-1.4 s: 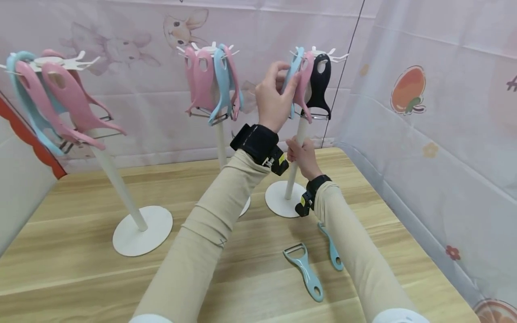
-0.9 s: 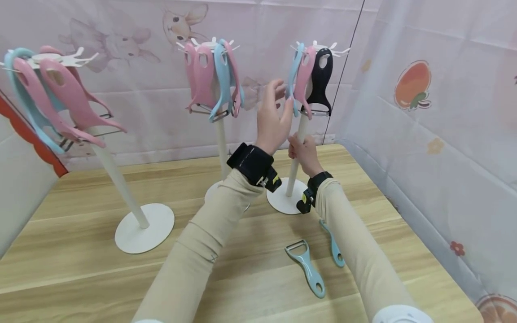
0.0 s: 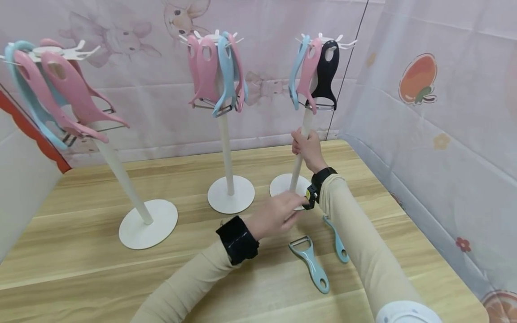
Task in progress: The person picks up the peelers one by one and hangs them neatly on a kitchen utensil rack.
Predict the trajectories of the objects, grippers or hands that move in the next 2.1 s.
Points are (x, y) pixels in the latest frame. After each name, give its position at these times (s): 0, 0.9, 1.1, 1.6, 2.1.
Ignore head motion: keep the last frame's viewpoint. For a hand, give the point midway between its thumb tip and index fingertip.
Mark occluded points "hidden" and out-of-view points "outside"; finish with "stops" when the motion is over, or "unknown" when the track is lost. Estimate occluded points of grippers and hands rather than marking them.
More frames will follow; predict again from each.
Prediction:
light blue peeler: (311, 262) (312, 266) (307, 265) (296, 204) (280, 116)
left hand: (300, 207) (303, 255) (297, 255) (288, 208) (277, 126)

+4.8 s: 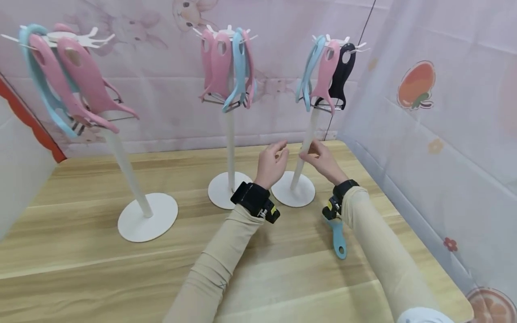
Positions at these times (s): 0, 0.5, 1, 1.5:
light blue peeler: (337, 233) (337, 233) (335, 240) (335, 203)
left hand: (284, 145) (294, 146) (306, 140) (307, 141)
right hand: (298, 150) (324, 203) (326, 233) (327, 206)

